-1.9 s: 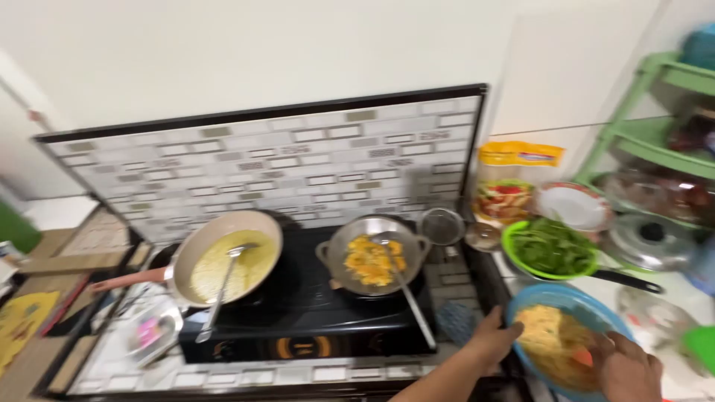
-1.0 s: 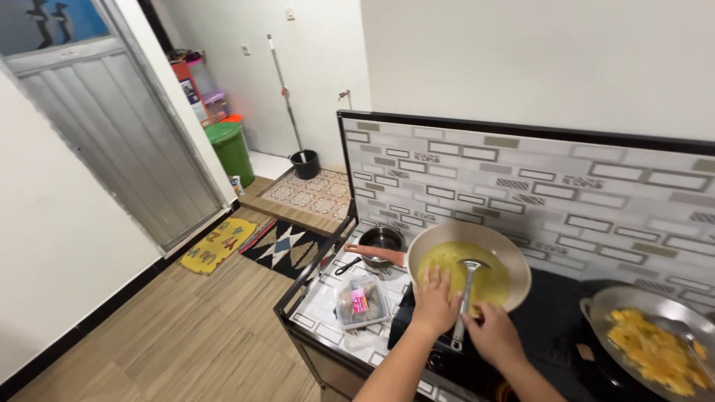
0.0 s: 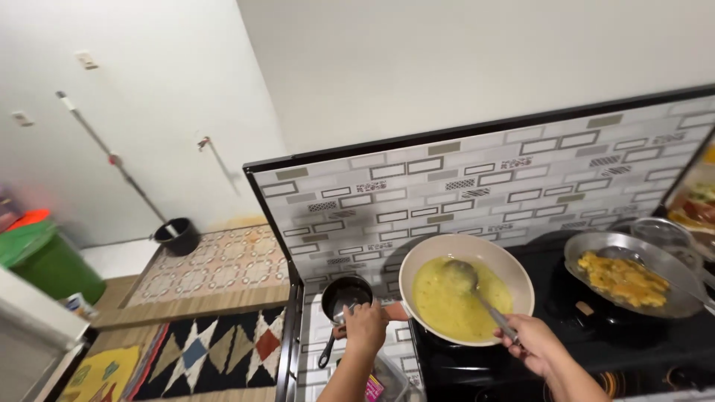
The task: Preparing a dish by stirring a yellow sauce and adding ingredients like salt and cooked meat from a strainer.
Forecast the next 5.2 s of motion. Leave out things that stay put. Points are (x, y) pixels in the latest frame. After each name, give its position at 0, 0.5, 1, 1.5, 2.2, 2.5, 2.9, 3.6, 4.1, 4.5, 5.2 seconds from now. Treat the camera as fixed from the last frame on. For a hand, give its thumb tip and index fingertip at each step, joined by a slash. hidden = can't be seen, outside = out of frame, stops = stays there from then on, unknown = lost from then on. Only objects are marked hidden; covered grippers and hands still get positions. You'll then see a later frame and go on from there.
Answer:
metal ladle: (484, 301) (517, 311) (478, 293) (482, 297) (498, 298) stops
left hand: (384, 320)/(377, 307) (386, 318)/(381, 305) (395, 318)/(387, 299) (421, 328)/(411, 304) (435, 353)/(426, 322) (413, 357)/(404, 331) (421, 351)/(420, 336) unknown
right hand: (509, 321)/(497, 318) (555, 338)/(545, 332) (541, 341)/(523, 315) (544, 334)/(528, 311) (439, 342)/(436, 317) (422, 343)/(418, 319) (436, 344)/(438, 314) (503, 352)/(507, 333) (533, 356)/(535, 343) (517, 389)/(513, 381) outside

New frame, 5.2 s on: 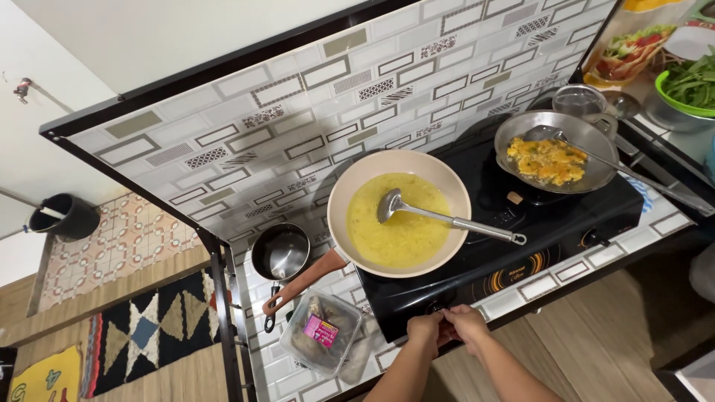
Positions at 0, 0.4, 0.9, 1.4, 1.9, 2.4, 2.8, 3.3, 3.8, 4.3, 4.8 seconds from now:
metal ladle: (447, 219) (447, 219) (447, 219) (418, 228) (417, 228) (413, 241) (446, 243) stops
black stove knob: (438, 310) (438, 310) (429, 322) stops
left hand: (441, 310)/(445, 315) (439, 312)/(446, 316) (430, 309)/(427, 315) (367, 263)/(361, 255) (342, 275)/(321, 254) (358, 246)/(354, 242) (434, 226)/(425, 218) outside outside outside outside
right hand: (444, 308)/(445, 313) (442, 309)/(444, 313) (448, 297)/(453, 294) (483, 249)/(469, 233) (470, 241)/(464, 238) (469, 260)/(461, 250) (497, 265)/(497, 239) outside outside outside outside

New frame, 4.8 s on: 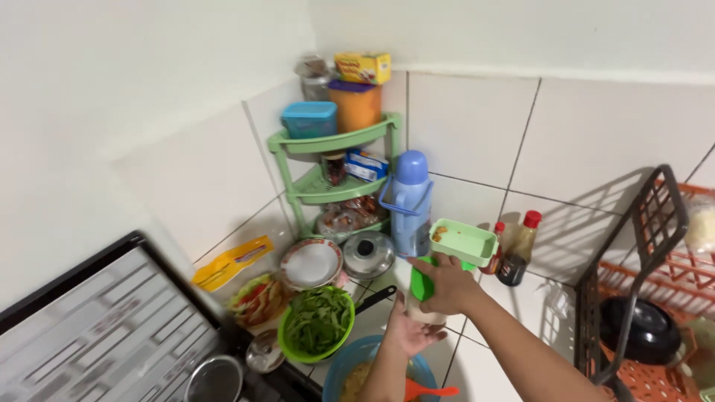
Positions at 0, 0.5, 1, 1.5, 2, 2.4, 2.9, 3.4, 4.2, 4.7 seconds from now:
seasoning container with green lid: (426, 294) outside outside hidden hidden hidden hidden hidden hidden hidden
left hand: (399, 294)/(429, 301) outside outside unknown
right hand: (426, 314)/(413, 261) outside outside unknown

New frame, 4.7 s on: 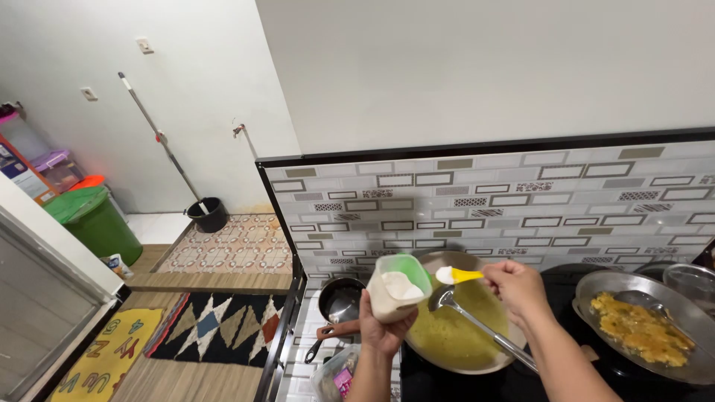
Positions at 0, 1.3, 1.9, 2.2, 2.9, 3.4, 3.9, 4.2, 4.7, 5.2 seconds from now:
seasoning container with green lid: (398, 288) (409, 295) (389, 287) (383, 281) (436, 291) outside outside outside outside outside
small yellow spoon: (461, 275) (405, 307) (448, 271) (470, 309) (453, 284) (651, 400) (651, 400) hidden hidden hidden
left hand: (363, 292)/(392, 283) (382, 292)/(415, 285) (357, 289)/(386, 282) (354, 285)/(382, 277) (399, 287)/(433, 280) (599, 365)/(676, 386) outside outside outside outside
right hand: (483, 274)/(483, 276) (412, 301)/(415, 298) (473, 273)/(473, 274) (490, 310)/(490, 310) (488, 299)/(488, 290) outside outside outside outside outside

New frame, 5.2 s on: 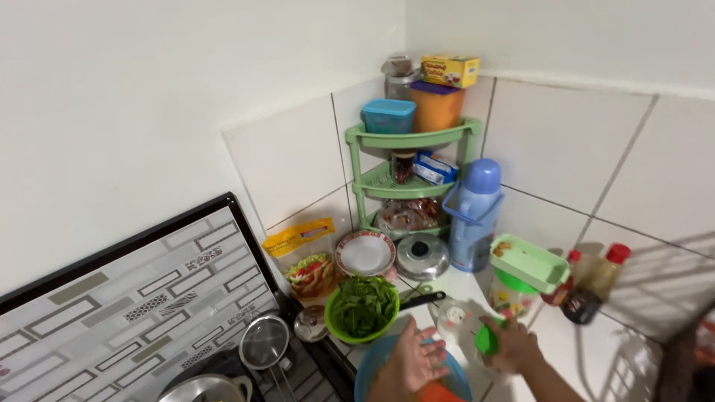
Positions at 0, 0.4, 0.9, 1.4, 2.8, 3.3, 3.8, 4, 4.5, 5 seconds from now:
seasoning container with green lid: (487, 339) (482, 330) (504, 349) (504, 349) hidden hidden hidden hidden hidden hidden
small clear salt jar: (454, 319) (454, 319) (453, 331) (444, 311) outside outside outside outside outside outside
left hand: (413, 320)/(437, 331) (459, 326)/(464, 339) (427, 334)/(433, 345) (414, 322)/(435, 318) outside outside outside outside outside outside
right hand: (485, 364)/(481, 316) (468, 338)/(477, 322) (446, 336)/(464, 302) (445, 318)/(457, 278) outside unknown

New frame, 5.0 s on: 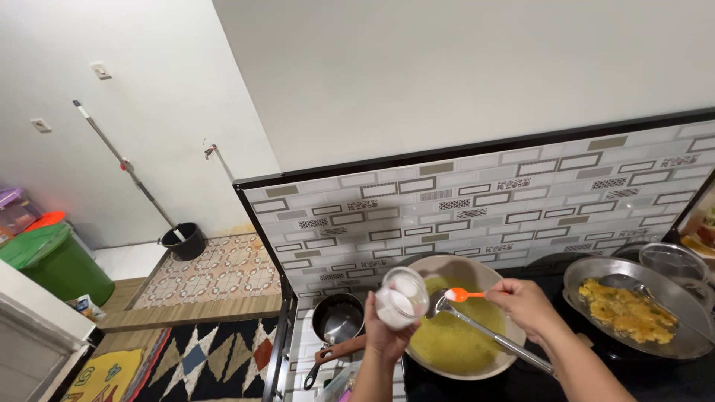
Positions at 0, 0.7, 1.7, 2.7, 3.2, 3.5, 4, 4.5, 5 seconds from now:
small clear salt jar: (400, 299) (417, 304) (391, 296) (388, 309) (379, 311) (383, 319) (371, 315) (386, 312) (570, 382)
small orange spoon: (466, 295) (441, 310) (460, 291) (448, 305) (424, 304) (413, 326) (430, 318) (441, 313) (578, 382)
left hand: (369, 293)/(401, 285) (385, 291)/(419, 284) (360, 290)/(389, 281) (358, 298)/(391, 294) (348, 300)/(382, 296) (353, 302)/(390, 300) (341, 305)/(374, 301) (354, 304)/(387, 297) (521, 350)/(582, 358)
right hand: (486, 297)/(488, 301) (450, 309)/(457, 308) (472, 298)/(478, 297) (462, 308)/(467, 314) (431, 315)/(437, 314) (413, 327)/(421, 328) (445, 322)/(449, 328) (459, 329)/(463, 324) (631, 370)/(626, 352)

